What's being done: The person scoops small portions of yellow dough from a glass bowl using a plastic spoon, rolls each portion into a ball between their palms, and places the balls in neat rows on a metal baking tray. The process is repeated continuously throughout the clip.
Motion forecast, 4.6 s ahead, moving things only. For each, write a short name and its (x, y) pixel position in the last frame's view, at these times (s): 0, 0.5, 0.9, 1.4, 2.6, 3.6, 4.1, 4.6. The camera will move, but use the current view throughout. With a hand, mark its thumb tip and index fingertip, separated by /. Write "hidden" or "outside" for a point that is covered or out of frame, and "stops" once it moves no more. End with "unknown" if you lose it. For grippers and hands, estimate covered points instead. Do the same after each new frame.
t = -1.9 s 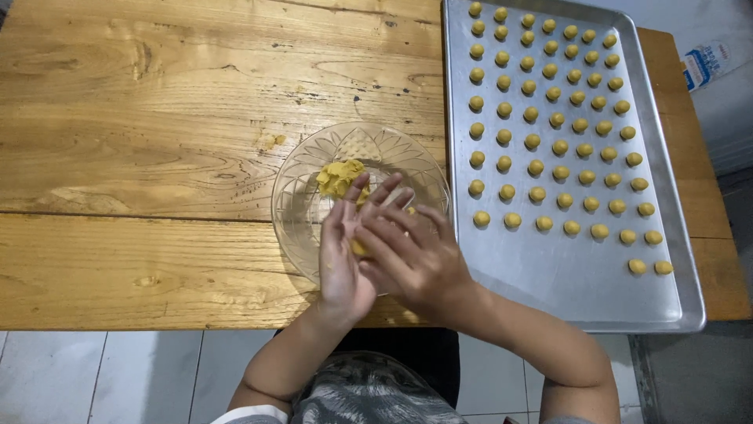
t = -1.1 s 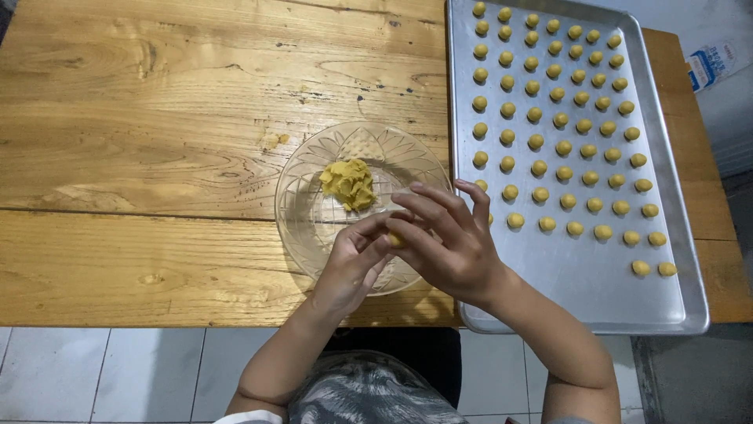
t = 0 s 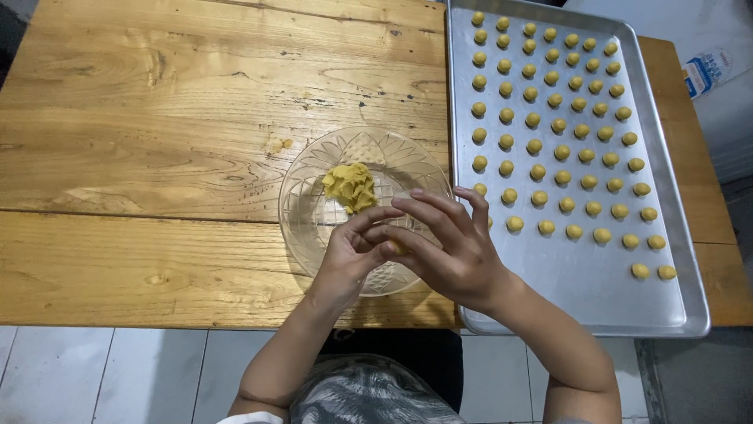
yellow dough ball: (398, 247) (396, 246) (398, 248) (456, 301) (613, 263) (605, 265) stops
translucent plastic spoon: (369, 223) (369, 223) (369, 223) (369, 223) (369, 223) (381, 221) (340, 178) (351, 185)
left hand: (394, 243)/(398, 208) (397, 247)/(399, 201) (400, 250)/(403, 207) (456, 324)/(460, 235) (450, 292)/(456, 235) (367, 243)/(359, 232) (338, 215)/(330, 178) (343, 222)/(340, 185)
right hand: (383, 246)/(385, 231) (389, 244)/(386, 231) (389, 251)/(389, 234) (455, 311)/(447, 286) (602, 275)/(617, 260) (404, 185)/(392, 183) (370, 214)/(385, 193) (363, 215)/(378, 199)

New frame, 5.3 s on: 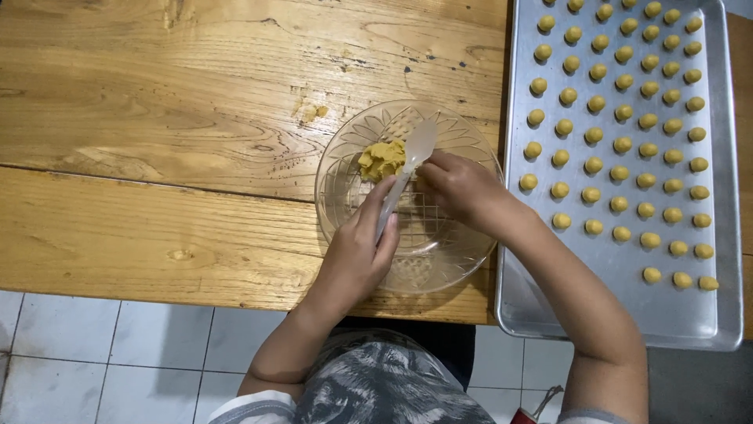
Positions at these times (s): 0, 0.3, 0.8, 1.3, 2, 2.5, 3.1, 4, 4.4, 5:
translucent plastic spoon: (404, 177) (408, 177) (445, 204) (410, 127) (386, 128) (400, 147) (403, 150) stops
yellow dough ball: hidden (461, 186) (463, 176) (464, 165) (484, 167) (470, 192) (465, 178) (479, 179) (461, 177) (473, 180)
left hand: (395, 223)/(397, 178) (399, 222)/(402, 178) (421, 243)/(437, 197) (391, 163)/(407, 130) (362, 147)/(393, 131) (383, 168)/(404, 149) (388, 174)/(409, 152) stops
right hand: (426, 186)/(422, 175) (459, 197)/(450, 179) (458, 212)/(446, 215) (477, 162)/(454, 142) (479, 188)/(469, 143) (467, 194)/(455, 180) (462, 189)/(456, 168) (468, 185)/(453, 176) (457, 189)/(449, 164) (461, 190)/(460, 167)

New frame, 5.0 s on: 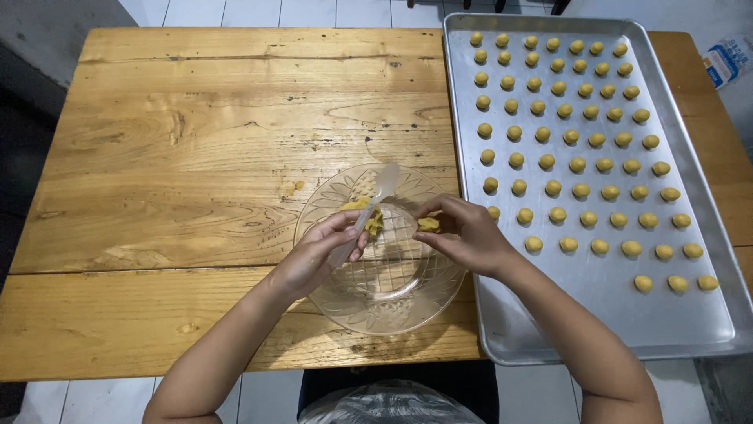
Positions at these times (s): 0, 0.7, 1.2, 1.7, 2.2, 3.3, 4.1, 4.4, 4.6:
translucent plastic spoon: (368, 210) (371, 211) (370, 212) (370, 209) (382, 227) (384, 251) stops
yellow dough ball: (428, 224) (434, 219) (430, 220) (429, 221) (441, 218) (416, 232) (420, 236) (420, 235) (413, 230)
left hand: (354, 231)/(372, 212) (355, 234)/(373, 214) (355, 234)/(374, 214) (353, 227)/(373, 213) (365, 248)/(380, 227) (374, 269)/(386, 252) stops
right hand: (420, 235)/(415, 214) (423, 228)/(417, 207) (420, 226)/(413, 212) (427, 225)/(416, 211) (433, 226)/(427, 201) (416, 245)/(406, 210) (412, 238)/(404, 230) (416, 236)/(406, 224) (424, 226)/(413, 213)

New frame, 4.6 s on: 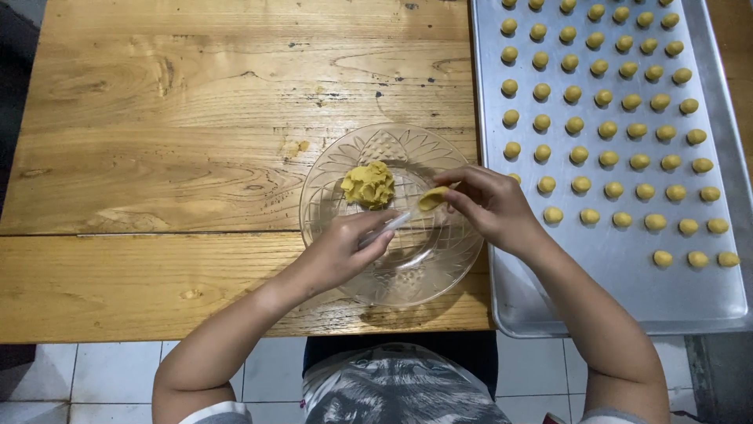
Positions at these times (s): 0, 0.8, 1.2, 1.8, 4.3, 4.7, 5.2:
translucent plastic spoon: (400, 219) (400, 221) (403, 225) (400, 227) (352, 260) stops
yellow dough ball: (432, 198) (436, 195) (436, 200) (450, 185) hidden hidden hidden
left hand: (390, 235)/(402, 216) (391, 233)/(401, 213) (394, 243)/(403, 222) (391, 253)/(398, 236) (388, 150)/(365, 104) (439, 110)/(426, 84) (439, 130)/(515, 87)
right hand: (444, 194)/(432, 179) (449, 189)/(440, 183) (422, 209)/(440, 190) (441, 198)/(442, 180) (377, 305)/(331, 207) (381, 304)/(337, 200) (391, 300)/(348, 192)

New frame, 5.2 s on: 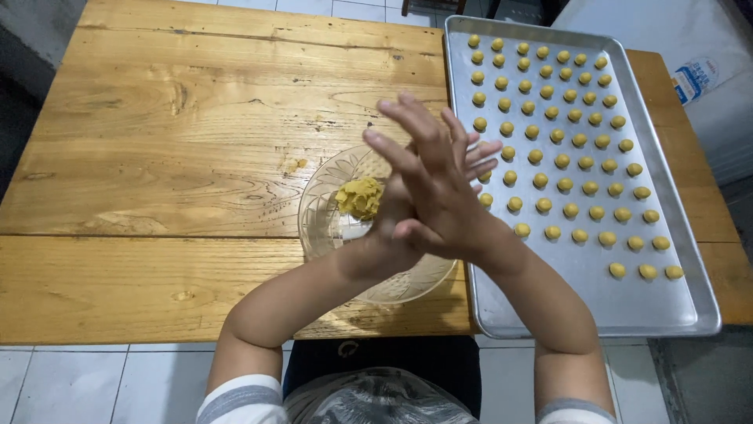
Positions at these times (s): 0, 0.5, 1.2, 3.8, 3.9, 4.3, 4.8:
yellow dough ball: hidden hidden hidden hidden hidden (422, 173) (475, 166)
left hand: (429, 127)/(484, 86) (476, 125)/(552, 79) (376, 126)/(448, 108) (381, 186)/(398, 143) (445, 162)/(484, 141) (420, 121)/(453, 104) (471, 163)/(497, 160)
right hand: (391, 257)/(358, 170) (398, 241)/(365, 154) (396, 222)/(368, 139) (407, 215)/(390, 121) (407, 209)/(400, 125) (415, 181)/(421, 157) (454, 168)/(484, 147)

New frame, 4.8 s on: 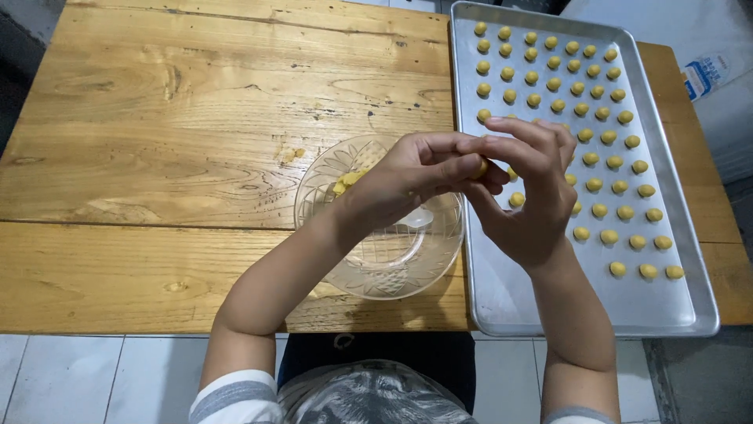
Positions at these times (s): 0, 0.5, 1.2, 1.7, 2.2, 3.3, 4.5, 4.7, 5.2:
yellow dough ball: (478, 167) (474, 173) (472, 176) (471, 179) (471, 174) (464, 185) (597, 266) (589, 266) (586, 267)
left hand: (474, 165)/(501, 160) (470, 173)/(497, 156) (464, 174)/(487, 153) (464, 175)/(490, 148) (467, 171)/(486, 144) (464, 203)/(494, 129) (417, 270)/(435, 215) (421, 288)/(444, 231) (393, 247)/(398, 220)
right hand: (455, 168)/(488, 147) (460, 173)/(482, 147) (446, 179)/(469, 153) (449, 176)/(465, 160) (448, 171)/(463, 154) (462, 217)/(461, 161) (590, 271)/(597, 259) (585, 272)/(591, 261) (572, 272)/(588, 242)

